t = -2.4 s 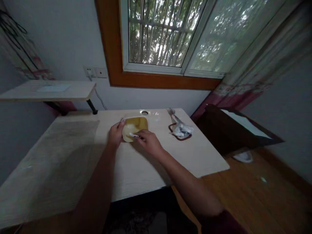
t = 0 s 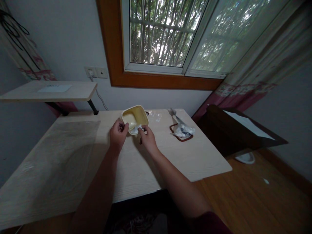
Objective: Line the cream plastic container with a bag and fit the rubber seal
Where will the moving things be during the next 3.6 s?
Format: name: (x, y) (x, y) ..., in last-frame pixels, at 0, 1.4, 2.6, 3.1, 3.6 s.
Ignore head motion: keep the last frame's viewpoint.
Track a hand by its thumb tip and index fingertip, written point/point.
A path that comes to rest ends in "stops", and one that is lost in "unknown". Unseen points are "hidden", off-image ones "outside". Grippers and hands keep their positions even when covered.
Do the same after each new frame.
small white wipe: (137, 129) (130, 124) stops
right hand: (139, 128)/(139, 129) (131, 132)/(130, 131) (130, 129)/(133, 130) stops

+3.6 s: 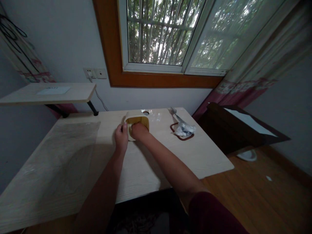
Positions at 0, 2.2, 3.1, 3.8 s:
small white wipe: (130, 126) (127, 126) (133, 130) (134, 131)
right hand: (132, 131)/(133, 131) (129, 128)/(126, 128) (133, 138)/(134, 137) (133, 132)/(136, 133)

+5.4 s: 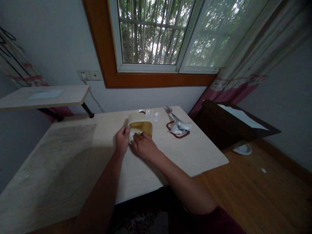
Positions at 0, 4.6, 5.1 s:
small white wipe: (134, 136) (127, 128) (129, 129)
right hand: (132, 142)/(134, 139) (126, 134)/(126, 133) (129, 137)/(131, 137)

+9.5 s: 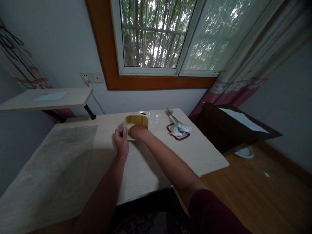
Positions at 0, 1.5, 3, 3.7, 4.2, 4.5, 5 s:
cream plastic container: (136, 126) (135, 126) (141, 128) (144, 127) stops
left hand: (125, 129)/(124, 134) (125, 129)/(125, 134) (129, 130)/(128, 136) (134, 132)/(130, 137) (132, 132)/(129, 137) (133, 132)/(130, 137) (135, 132)/(131, 137)

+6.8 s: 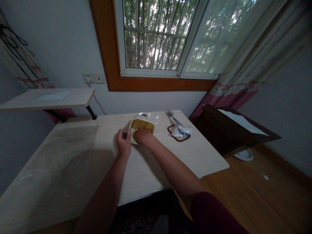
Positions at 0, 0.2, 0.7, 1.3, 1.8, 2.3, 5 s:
cream plastic container: (141, 129) (141, 129) (137, 127) (138, 127) (139, 127) (140, 127) (147, 133)
left hand: (129, 131)/(127, 136) (129, 130)/(127, 136) (126, 130)/(126, 136) (127, 130)/(127, 136) (129, 131)/(129, 136) (131, 132)/(130, 137) (135, 134)/(133, 141)
right hand: (136, 137)/(138, 136) (134, 135)/(136, 136) (132, 138)/(132, 138) (131, 137)/(132, 138) (129, 134)/(132, 135) (131, 137)/(133, 137) unknown

